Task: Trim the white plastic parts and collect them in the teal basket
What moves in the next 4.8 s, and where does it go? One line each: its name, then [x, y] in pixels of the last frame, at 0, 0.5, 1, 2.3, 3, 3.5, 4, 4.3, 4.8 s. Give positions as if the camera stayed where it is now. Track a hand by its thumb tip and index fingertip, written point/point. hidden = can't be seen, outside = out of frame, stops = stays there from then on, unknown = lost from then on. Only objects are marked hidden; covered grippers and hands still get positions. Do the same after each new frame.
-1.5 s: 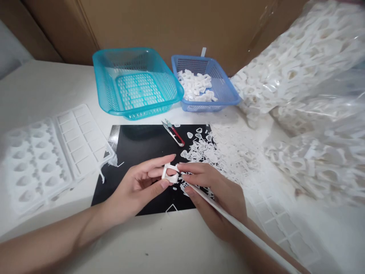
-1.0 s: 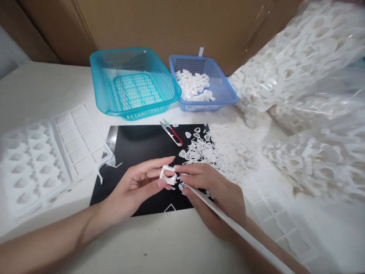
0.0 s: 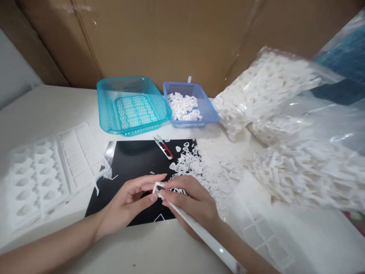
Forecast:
white plastic part with hole: [159, 190] [182, 108] hidden hidden hidden hidden hidden hidden hidden
white plastic part with hole: hidden hidden hidden [157, 172] [147, 185] [156, 195] [157, 195] [158, 199] [158, 203]
long flat white file: [200, 231] [238, 221] [205, 202] [241, 221] [200, 222] [199, 222] [199, 225] [198, 222] [202, 225]
left hand: [157, 193]/[167, 176] [188, 112]/[186, 101] [196, 98]/[194, 93] [163, 177]/[161, 165] [143, 176]/[156, 190] [153, 190]/[163, 178] [158, 202]/[166, 182] [156, 197]/[168, 186] [156, 198]/[170, 188]
right hand: [167, 195]/[161, 195] [204, 187]/[196, 184] [186, 184]/[184, 179] [197, 191]/[189, 190] [173, 203]/[164, 199] [173, 200]/[165, 197] [171, 204]/[162, 200] [173, 203]/[164, 200] [172, 205]/[164, 208]

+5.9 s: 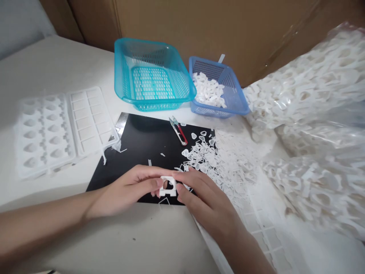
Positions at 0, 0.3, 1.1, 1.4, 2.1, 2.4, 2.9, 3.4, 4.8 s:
long flat white file: [210, 244] [217, 232] [217, 215] [190, 191] [193, 185] stops
red-handled snips: [179, 131] [179, 131] [179, 131] [179, 131] [179, 131] [179, 131] [179, 131] [174, 129] [323, 273]
white plastic grid frame: [264, 230] [264, 230] [264, 230] [264, 230] [264, 230] [264, 230] [264, 230] hidden [274, 238]
left hand: [167, 180]/[182, 175] [166, 181]/[181, 175] [169, 182]/[173, 179] [169, 183]/[167, 175] [172, 185]/[171, 192] [170, 182]/[169, 194] [169, 182]/[182, 179] [170, 196]/[175, 179] unknown
right hand: [185, 194]/[169, 192] [184, 199]/[175, 196] [195, 172]/[189, 168] [200, 165]/[190, 165] [178, 191]/[180, 199] [180, 190]/[180, 199] [181, 176]/[179, 178] [178, 136]/[179, 131] [292, 262]/outside

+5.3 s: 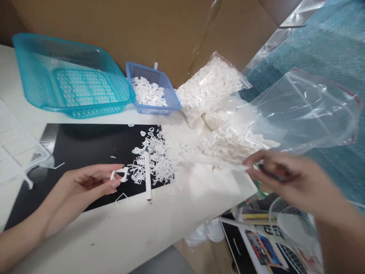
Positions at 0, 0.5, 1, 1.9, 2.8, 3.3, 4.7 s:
white plastic part with hole: [119, 175] [119, 175] [121, 177] [121, 182] stops
red-handled snips: [269, 172] [213, 102] [160, 157] [133, 181] stops
white plastic grid frame: [217, 162] [190, 140] [162, 144] stops
left hand: [122, 180]/[122, 169] [119, 178]/[122, 167] [123, 182]/[126, 169] [122, 189]/[129, 172] [118, 186]/[124, 179] [116, 188]/[122, 178] [116, 187]/[121, 180]
right hand: [244, 171]/[272, 181] [208, 112]/[223, 108] [152, 158]/[155, 152] [136, 186]/[135, 182] [134, 184]/[133, 183] stops

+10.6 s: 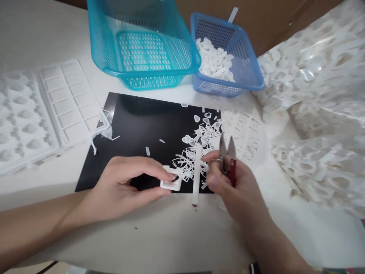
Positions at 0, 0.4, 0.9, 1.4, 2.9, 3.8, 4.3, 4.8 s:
white plastic part with hole: [171, 179] [177, 181] [177, 184] [178, 184] [179, 186] [175, 183] [174, 178] [174, 179]
red-handled snips: [228, 159] [206, 169] [204, 169] [203, 172] [204, 172] [201, 172] [207, 191] [210, 192]
left hand: [170, 191]/[174, 183] [169, 191]/[187, 178] [166, 187]/[187, 174] [169, 187]/[182, 176] [167, 185]/[179, 175] [168, 195]/[179, 175] [167, 189]/[180, 170] [167, 184]/[180, 172]
right hand: [200, 174]/[202, 163] [182, 185]/[186, 185] [182, 184]/[184, 185] [178, 191]/[188, 189] [178, 200]/[191, 190] [179, 192]/[185, 190] [203, 193]/[196, 192] [185, 199]/[200, 180]

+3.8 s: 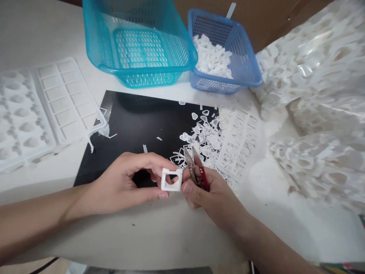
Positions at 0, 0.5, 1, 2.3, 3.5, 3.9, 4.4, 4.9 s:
white plastic part with hole: [172, 180] [171, 175] [171, 176] [177, 173] [173, 181] [173, 179] [173, 178] [189, 159]
red-handled snips: [197, 168] [203, 187] [206, 188] [203, 171] [202, 175] [202, 174] [206, 177] [218, 167]
left hand: [165, 191]/[176, 171] [164, 186]/[176, 167] [164, 181]/[177, 169] [165, 177]/[178, 181] [165, 187]/[177, 174] [165, 181]/[180, 169] [167, 178]/[181, 165] [201, 157]/[185, 156]
right hand: [175, 189]/[182, 186] [199, 189]/[192, 188] [181, 194]/[195, 176] [180, 175]/[190, 187] [174, 190]/[184, 190] [176, 187]/[184, 188] [180, 186]/[187, 191] [199, 171]/[200, 165]

